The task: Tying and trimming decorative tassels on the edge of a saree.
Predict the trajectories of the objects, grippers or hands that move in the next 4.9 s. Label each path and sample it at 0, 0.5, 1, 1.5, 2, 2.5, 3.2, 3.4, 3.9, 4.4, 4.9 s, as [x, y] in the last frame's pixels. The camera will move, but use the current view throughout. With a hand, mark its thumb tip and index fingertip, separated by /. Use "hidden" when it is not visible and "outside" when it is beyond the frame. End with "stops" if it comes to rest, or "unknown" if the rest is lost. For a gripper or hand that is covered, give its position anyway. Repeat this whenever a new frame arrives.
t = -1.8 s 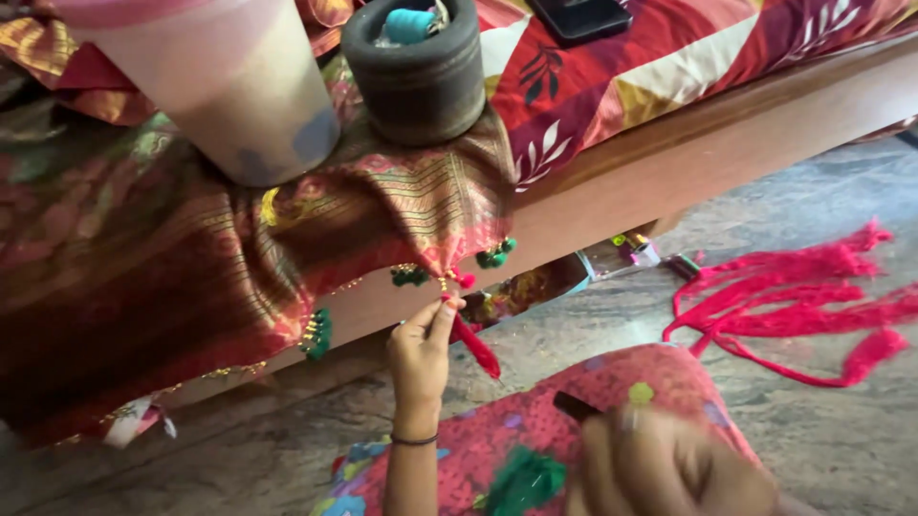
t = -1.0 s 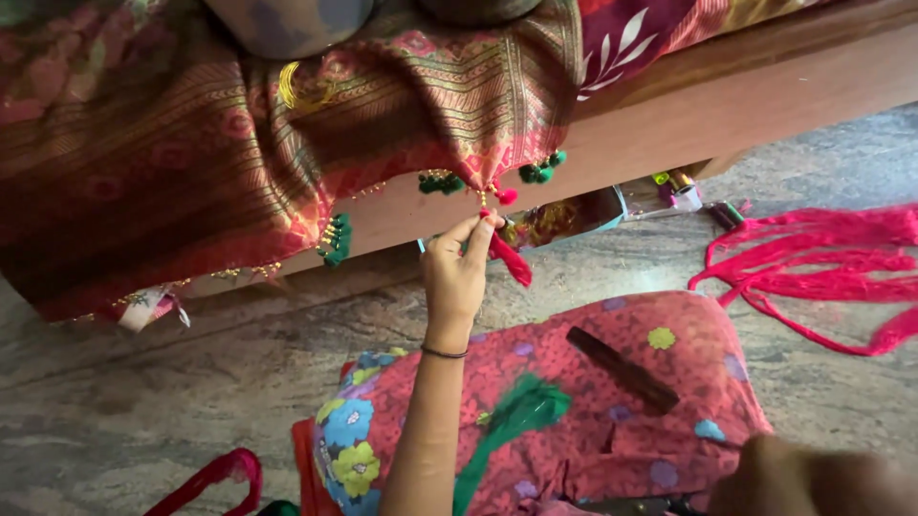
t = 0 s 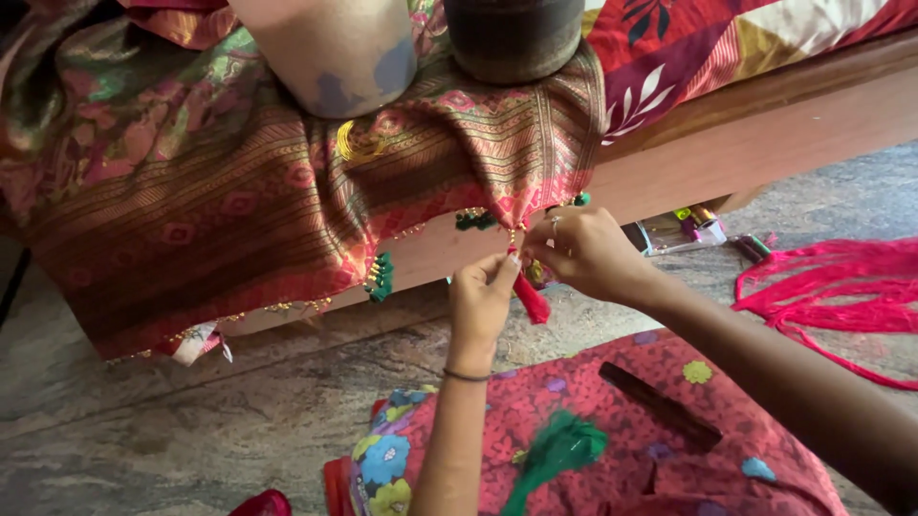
short red silk thread bundle: [531, 298] [501, 286] [522, 303] [495, 290] [520, 308] [517, 308] [531, 306] [536, 312] [530, 297] [544, 287] [553, 283]
thin gold thread: hidden hidden hidden [460, 205] hidden hidden hidden hidden hidden [519, 264] [523, 244]
left hand: [516, 257]/[524, 259] [508, 268]/[504, 264] [508, 269]/[520, 270] [501, 272]/[497, 267] [505, 269]/[514, 268] [496, 265]/[490, 261] [508, 260]/[510, 259] [525, 262]/[508, 253] [515, 256]/[512, 264] [532, 263]/[510, 255] [520, 245]/[518, 240]
right hand: [533, 248]/[531, 242] [470, 241]/[479, 238] [516, 271]/[511, 258] [484, 255]/[488, 249] [518, 269]/[512, 257] [483, 249]/[485, 244] [537, 267]/[525, 257] [532, 279]/[512, 255] [531, 237]/[535, 239] [530, 241]/[526, 245] [543, 245]/[542, 247]

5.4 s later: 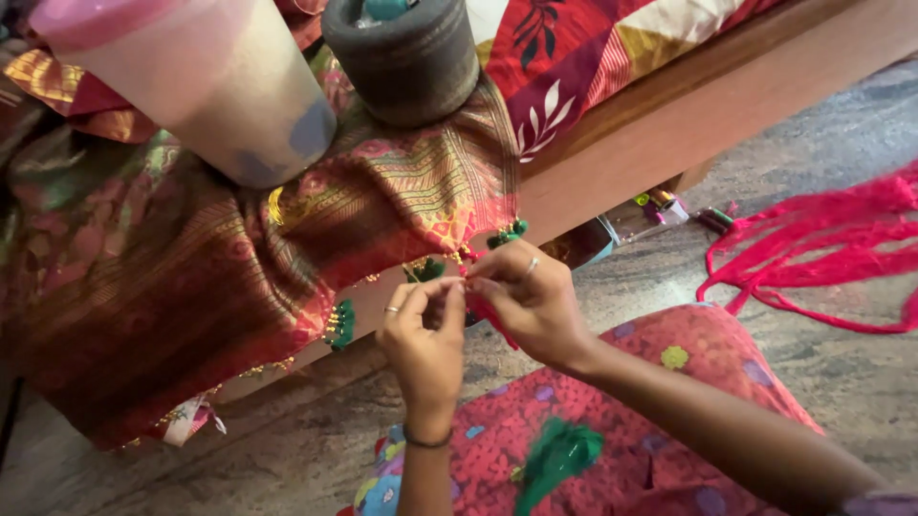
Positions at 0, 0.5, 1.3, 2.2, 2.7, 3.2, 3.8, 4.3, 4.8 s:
short red silk thread bundle: [488, 314] [515, 300] [481, 323] [468, 296] [494, 311] [471, 279] [496, 283] [476, 301] [512, 368]
black-handled scissors: outside outside outside hidden hidden hidden hidden hidden [697, 435]
thin gold thread: [462, 281] [459, 282] [442, 279] [456, 278] [464, 277] [465, 271] [467, 264] [422, 275] [458, 308]
left hand: [456, 283]/[452, 277] [456, 283]/[455, 285] [458, 285]/[461, 282] [455, 282]/[447, 278] [457, 282]/[460, 281] [452, 286]/[488, 298] [455, 272]/[467, 290] [482, 288]/[458, 296] [445, 318]/[455, 317]
right hand: [478, 278]/[476, 268] [472, 292]/[468, 279] [475, 278]/[475, 272] [469, 272]/[464, 262] [477, 282]/[477, 272] [491, 242]/[486, 242] [483, 259]/[481, 260] outside [714, 469]/[717, 456]

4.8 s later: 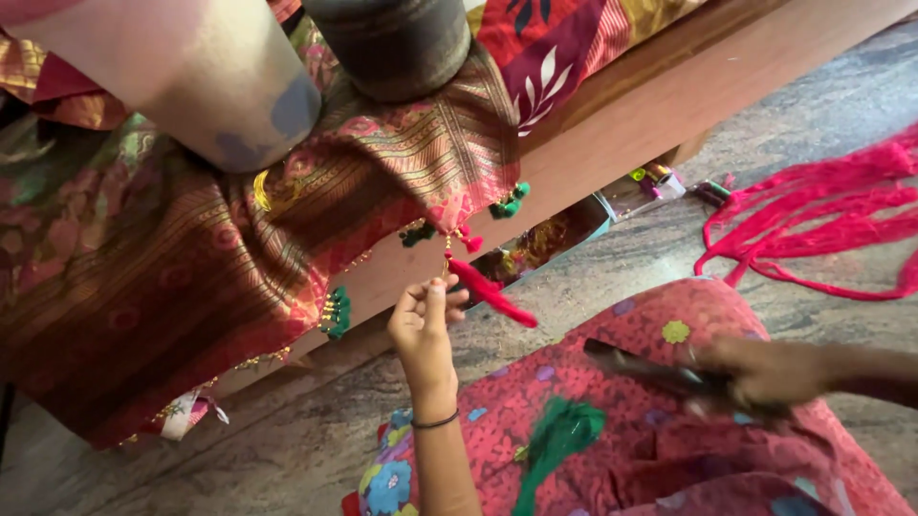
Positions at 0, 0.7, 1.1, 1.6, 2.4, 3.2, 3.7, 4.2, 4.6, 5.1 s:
short red silk thread bundle: [489, 292] [489, 292] [489, 292] [478, 281] [452, 338] [473, 337] [465, 329] [522, 296] [628, 285] [606, 275]
black-handled scissors: [686, 380] [590, 342] [604, 327] [641, 278] [570, 258] [573, 268] hidden hidden hidden [722, 487]
left hand: [434, 283]/[444, 282] [439, 300]/[442, 304] [446, 273]/[443, 266] [472, 246]/[487, 244] [462, 281]/[482, 282] [471, 278]/[489, 275] [463, 302]/[481, 298] [453, 293]/[463, 288] [467, 278]/[458, 279] [598, 300]/[598, 280]
right hand: [706, 417]/[709, 406] [630, 368]/[647, 385] [644, 352]/[666, 371] [676, 313]/[693, 314] [618, 319]/[636, 262] [612, 319]/[634, 270] [743, 466]/[725, 450] [589, 337]/[586, 330] [697, 329]/[691, 302] [609, 287]/[600, 286]

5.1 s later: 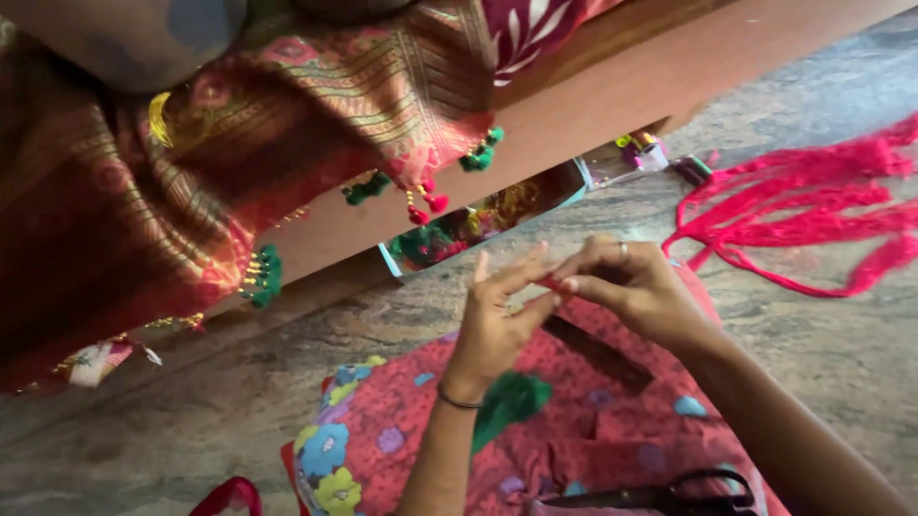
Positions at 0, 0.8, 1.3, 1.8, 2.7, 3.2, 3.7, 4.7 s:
short red silk thread bundle: [554, 287] [698, 229] [665, 310] [667, 304] [648, 310] [655, 312] [653, 313] [634, 323]
dark brown comb: [598, 353] [622, 395] [708, 310] [682, 316] [718, 273] [715, 276] [642, 343] [715, 281]
left hand: [559, 296]/[562, 273] [714, 205]/[715, 201] [619, 335]/[631, 341] [623, 330]/[634, 337] [595, 343]/[608, 350] [607, 347]/[620, 354] [589, 349]/[602, 356] [582, 355]/[580, 334]
right hand: [572, 283]/[564, 280] [631, 409]/[624, 385] [711, 317]/[711, 298] [695, 318]/[692, 303] [715, 295]/[714, 299] [710, 301]/[710, 285] [682, 346]/[686, 292] [695, 298]/[696, 253]

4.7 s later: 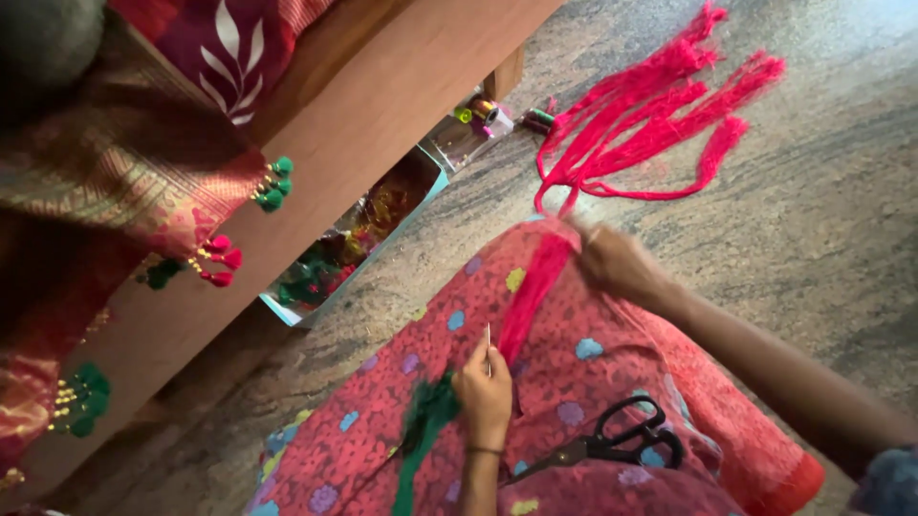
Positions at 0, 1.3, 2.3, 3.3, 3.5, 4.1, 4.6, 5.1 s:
short red silk thread bundle: [531, 297] [527, 283] [536, 290] [531, 292] [536, 282] [538, 285] [541, 284] [551, 279]
dark brown comb: [577, 234] [556, 271] [569, 234] [547, 247] [593, 231] [538, 275] [571, 214] [538, 320]
left hand: [491, 348]/[484, 327] [508, 334]/[505, 321] [504, 337]/[502, 323] [498, 335]/[493, 315] [497, 336]/[491, 314] [501, 329]/[496, 310] [506, 335]/[501, 317] [507, 331]/[504, 326]
right hand: [568, 255]/[553, 213] [571, 290]/[549, 260] [575, 264]/[550, 233] [586, 253]/[557, 224] [608, 232]/[584, 204] [582, 271]/[553, 243] [594, 258]/[586, 236] [584, 303]/[578, 286]

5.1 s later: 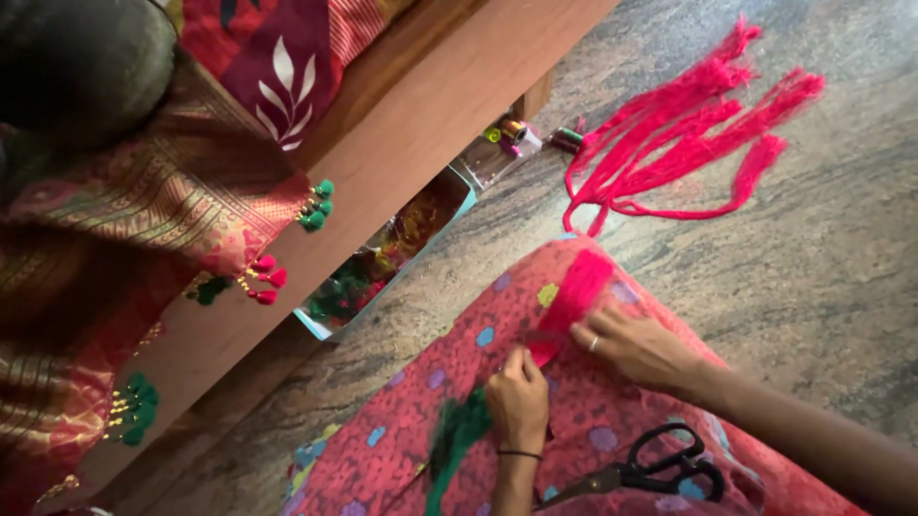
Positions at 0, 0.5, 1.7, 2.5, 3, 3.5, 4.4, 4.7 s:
short red silk thread bundle: [571, 298] [565, 307] [436, 367] [415, 374] [399, 384] [408, 386] [277, 324] [280, 323]
dark brown comb: [556, 338] [594, 300] [410, 486] stops
left hand: [526, 349]/[523, 343] [524, 358]/[520, 345] [393, 361]/[400, 345] [270, 301]/[272, 282] [284, 306]/[282, 296] [258, 309]/[267, 300] [266, 321]/[266, 320] [258, 330]/[258, 331]
right hand: [603, 323]/[598, 306] [619, 335]/[604, 308] [413, 337]/[412, 330] [411, 347]/[411, 351] [398, 361]/[398, 363] [417, 368]/[419, 369] [270, 310]/[257, 305] [269, 307]/[255, 305]

